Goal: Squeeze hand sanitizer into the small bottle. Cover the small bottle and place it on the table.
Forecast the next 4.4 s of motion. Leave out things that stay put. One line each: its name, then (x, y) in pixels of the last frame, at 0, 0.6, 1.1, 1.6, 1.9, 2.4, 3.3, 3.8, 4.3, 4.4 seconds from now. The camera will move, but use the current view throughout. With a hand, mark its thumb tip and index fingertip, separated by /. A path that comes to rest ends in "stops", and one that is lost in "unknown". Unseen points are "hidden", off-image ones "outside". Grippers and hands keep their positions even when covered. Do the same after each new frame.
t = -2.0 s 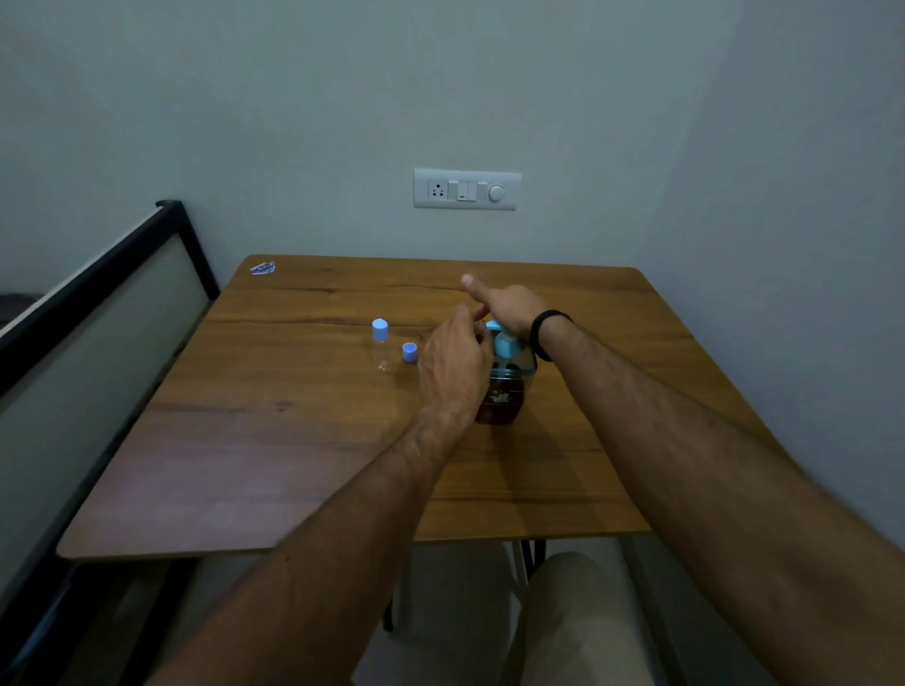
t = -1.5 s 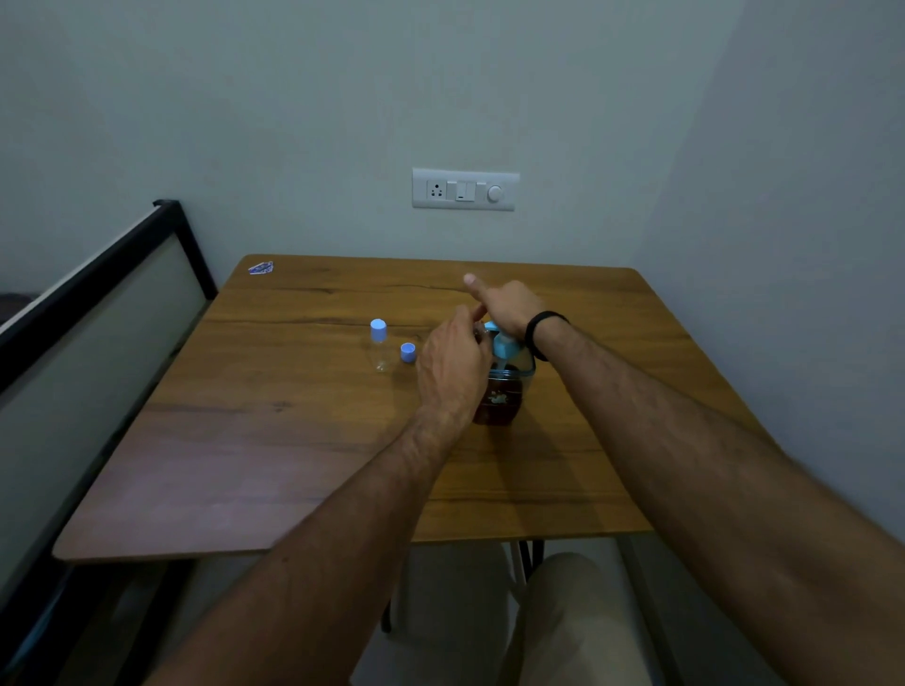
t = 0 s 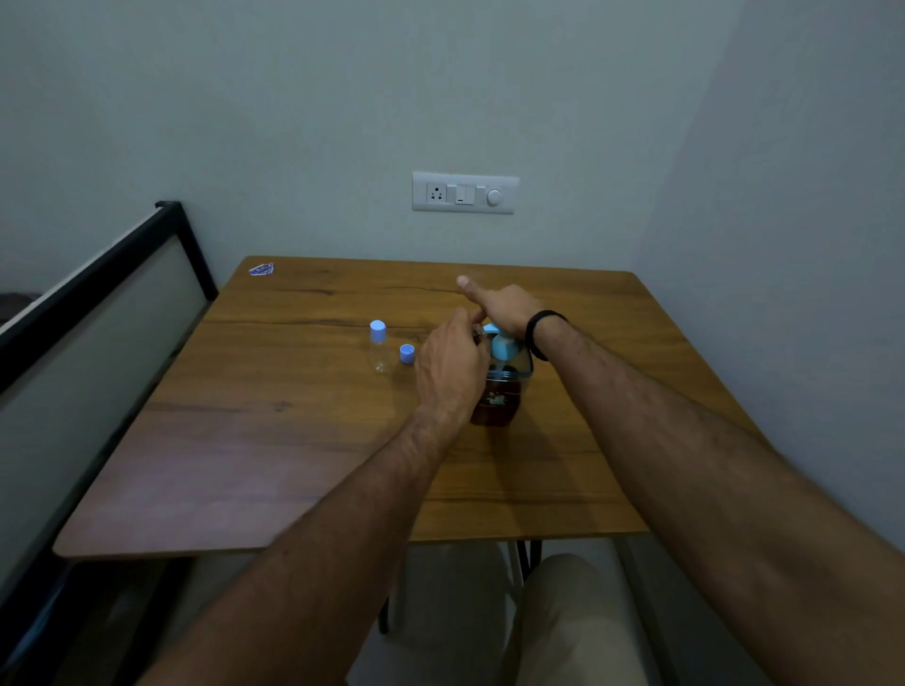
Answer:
small clear open bottle: hidden hidden hidden hidden hidden hidden hidden (421, 360) (370, 393) (369, 394)
left hand: (481, 332)/(474, 330) (478, 332)/(476, 318) (477, 333)/(473, 315) (477, 335)/(474, 320) (477, 334)/(473, 316) (483, 333)/(476, 310) (481, 335)/(474, 330) (442, 349)/(430, 368) (388, 385)/(370, 404) (384, 386)/(367, 405)
right hand: (459, 276)/(471, 325) (462, 268)/(466, 323) (463, 271)/(467, 322) (464, 271)/(470, 322) (467, 269)/(470, 321) (460, 267)/(466, 320) (474, 259)/(471, 315) (465, 263)/(473, 299) (407, 346)/(411, 345) (404, 353)/(406, 354)

